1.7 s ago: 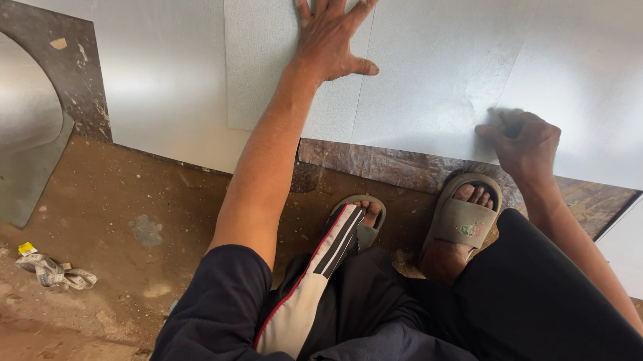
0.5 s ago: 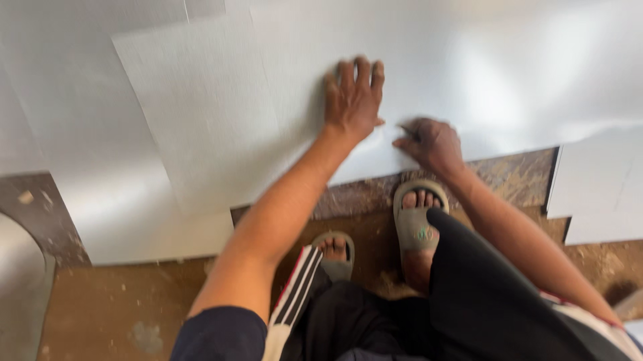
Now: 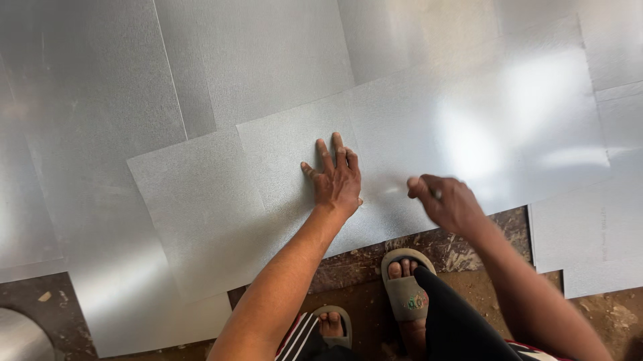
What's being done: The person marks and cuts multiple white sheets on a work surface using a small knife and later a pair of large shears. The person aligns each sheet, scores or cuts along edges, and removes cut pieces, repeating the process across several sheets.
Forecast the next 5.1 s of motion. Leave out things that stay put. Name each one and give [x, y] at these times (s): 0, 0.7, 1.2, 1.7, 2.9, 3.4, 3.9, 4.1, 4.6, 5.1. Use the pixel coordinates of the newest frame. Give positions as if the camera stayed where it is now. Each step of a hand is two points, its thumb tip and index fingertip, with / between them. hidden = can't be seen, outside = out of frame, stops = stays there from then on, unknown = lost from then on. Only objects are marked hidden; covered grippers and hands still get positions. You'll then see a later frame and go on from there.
small rectangular metal template sheet: [311, 180] [307, 188] [304, 184] [306, 189] [355, 188] [357, 192] [358, 187] [349, 165] stops
long scored metal sheet: [377, 165] [377, 165] [377, 165] [383, 166] [285, 202] [284, 214] [282, 209] [276, 189] [278, 187] [274, 193]
dark metal scribing knife: [435, 192] [365, 113] [412, 268] [502, 168] [427, 230] [429, 212] [424, 208] stops
left hand: [362, 205]/[348, 148] [359, 206]/[346, 155] [359, 205]/[349, 152] [280, 204]/[255, 172] [312, 201]/[288, 156] [310, 203]/[286, 158] [307, 201]/[287, 156] stops
right hand: [415, 178]/[416, 203] [355, 117]/[365, 133] [404, 270]/[404, 282] [469, 181]/[476, 182] [403, 242]/[415, 207] [413, 217]/[424, 215] [413, 215]/[426, 214] [410, 212]/[424, 210] stops

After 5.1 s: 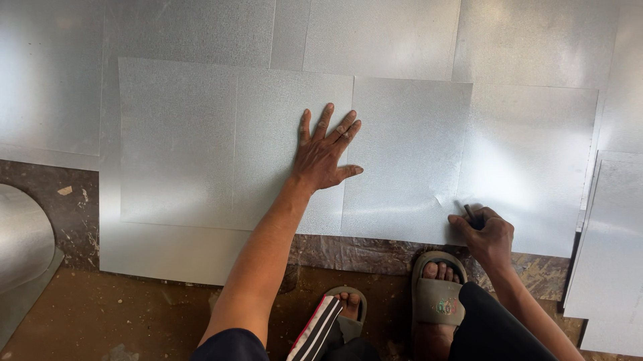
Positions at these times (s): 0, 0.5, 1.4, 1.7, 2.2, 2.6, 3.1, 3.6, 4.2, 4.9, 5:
small rectangular metal template sheet: [407, 160] [407, 160] [405, 182] [398, 181] [391, 161] [393, 168] [390, 161] [385, 159] [396, 163] [421, 168] [424, 168]
long scored metal sheet: [340, 155] [340, 156] [333, 182] [334, 177] [343, 156] [343, 156] [343, 156] [343, 156] [332, 162] [261, 144] [269, 145]
dark metal scribing knife: [474, 217] [474, 217] [476, 222] [465, 219] [481, 219] [511, 211] [485, 122] [465, 272] [569, 245] [486, 238] [491, 240]
left hand: [362, 174]/[359, 123] [362, 174]/[358, 123] [366, 174]/[359, 124] [358, 175]/[361, 140] [428, 208]/[436, 148] [427, 207]/[436, 150] [426, 205]/[433, 153] [424, 203]/[436, 153] [387, 189]/[387, 148] [301, 181]/[295, 127] [329, 186]/[330, 132]
right hand: [452, 220]/[466, 224] [452, 220]/[467, 226] [457, 221]/[467, 227] [449, 224]/[458, 220] [468, 209]/[468, 229] [495, 184]/[478, 204] [477, 107]/[465, 130] [457, 260]/[447, 267] [559, 248]/[558, 246] [470, 237]/[480, 227] [473, 240]/[484, 226]

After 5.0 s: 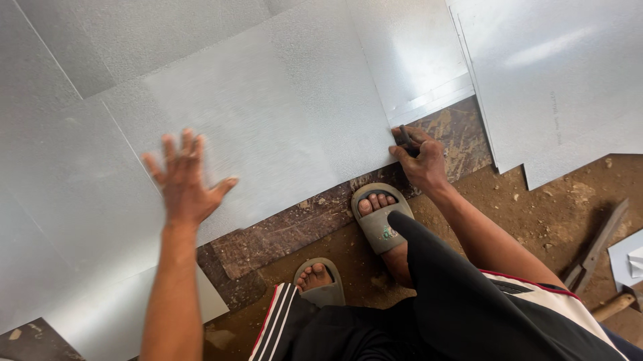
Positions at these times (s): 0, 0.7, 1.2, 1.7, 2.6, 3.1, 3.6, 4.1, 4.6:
small rectangular metal template sheet: [313, 110] [309, 100] [303, 100] [306, 102] [306, 100] [308, 101] [308, 102] [315, 112] [325, 125]
long scored metal sheet: [156, 180] [174, 151] [170, 147] [173, 149] [169, 148] [167, 150] [170, 149] [170, 166] [170, 166]
dark metal scribing knife: [408, 140] [405, 154] [396, 154] [391, 158] [391, 158] [390, 158] [390, 159] [398, 159] [404, 159]
left hand: [239, 181]/[199, 135] [298, 153]/[269, 105] [265, 110]/[240, 78] [263, 111]/[237, 72] [263, 112]/[237, 75] [263, 111]/[239, 75] [264, 110]/[243, 75] [297, 125]/[270, 83] [324, 146]/[289, 75]
right hand: [393, 149]/[396, 131] [390, 168]/[393, 139] [388, 166]/[393, 166] [385, 168]/[386, 157] [386, 169]/[386, 158] [385, 169]/[385, 150] [385, 169]/[386, 163] [389, 169]/[391, 153] [394, 169]/[400, 144]

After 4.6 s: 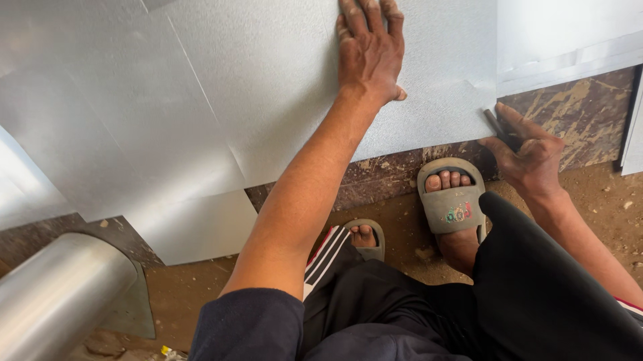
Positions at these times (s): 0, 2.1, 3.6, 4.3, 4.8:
small rectangular metal template sheet: [412, 70] [413, 22] [418, 36] [286, 106] [213, 133]
long scored metal sheet: [241, 95] [241, 95] [241, 95] [199, 105] [339, 35]
dark metal scribing knife: [501, 130] [361, 112] outside [520, 101] [591, 23]
left hand: [404, 97]/outside [346, 63]/[368, 19] [427, 70]/outside [294, 155]/[278, 94] [240, 155]/[198, 134]
right hand: [483, 139]/[502, 110] [360, 132]/[362, 128] outside [513, 95]/[510, 99] [567, 14]/[564, 39]

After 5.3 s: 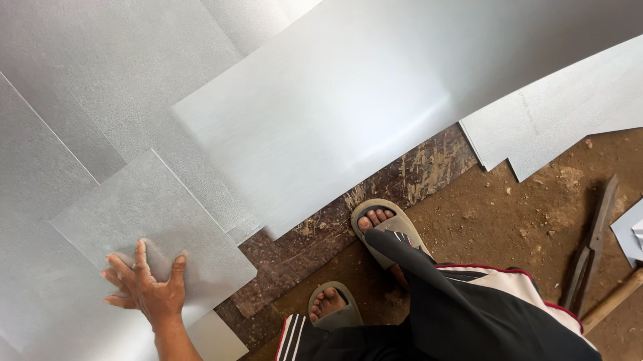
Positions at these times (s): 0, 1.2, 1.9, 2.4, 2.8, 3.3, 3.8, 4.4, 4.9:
small rectangular metal template sheet: [153, 241] [163, 240] [153, 237] [164, 241] [247, 171] [263, 148] [271, 151] [309, 109] [432, 61]
long plain metal sheet: [35, 180] [35, 180] [35, 180] [35, 180] outside outside outside [20, 346] [176, 207]
dark metal scribing knife: hidden hidden [268, 209] [263, 202] [350, 149] [366, 139] [370, 144] [414, 126] [484, 123]
left hand: [186, 255]/[141, 242] [183, 267]/[116, 298] [200, 285]/[151, 316] [184, 310]/[200, 309] outside outside outside [185, 340]/[179, 330] [213, 268]/[176, 264]
right hand: [552, 14]/[552, 24] [377, 133]/[367, 127] [261, 223]/[274, 225] [249, 216]/[272, 220] [315, 151]/[329, 158] [335, 135]/[348, 143] [341, 140]/[351, 145] [401, 117]/[405, 122] [473, 115]/[478, 121]

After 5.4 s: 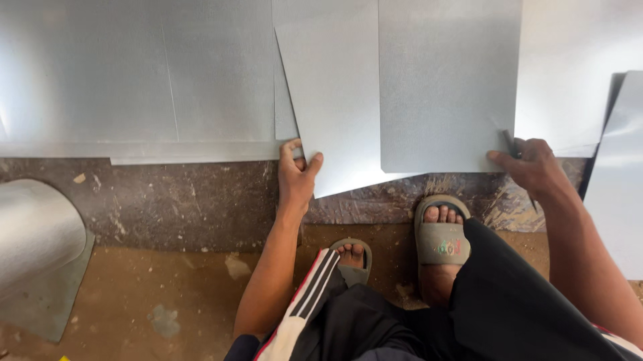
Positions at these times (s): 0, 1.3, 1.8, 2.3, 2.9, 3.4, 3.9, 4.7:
small rectangular metal template sheet: [449, 82] [358, 126] [360, 131] [358, 99] [362, 95] [362, 95] [359, 98] [356, 103]
long plain metal sheet: [347, 90] [501, 117] [487, 124] [480, 68] [489, 61] [491, 62] [499, 68] [499, 68]
dark metal scribing knife: [517, 160] [435, 168] [432, 169] [430, 159] [433, 159] [435, 160] [436, 157] [479, 136]
left hand: [321, 158]/[304, 143] [334, 199]/[306, 168] [334, 202]/[308, 174] [334, 191]/[310, 166] [337, 189]/[313, 166] [336, 189]/[313, 167] [340, 181]/[314, 154] [395, 138]/[385, 92]
right hand: [491, 154]/[498, 157] [423, 185]/[442, 182] [422, 181]/[426, 162] [419, 174]/[423, 132] [421, 174]/[424, 136] [421, 175]/[426, 139] [420, 173]/[447, 174] [465, 127]/[471, 142]

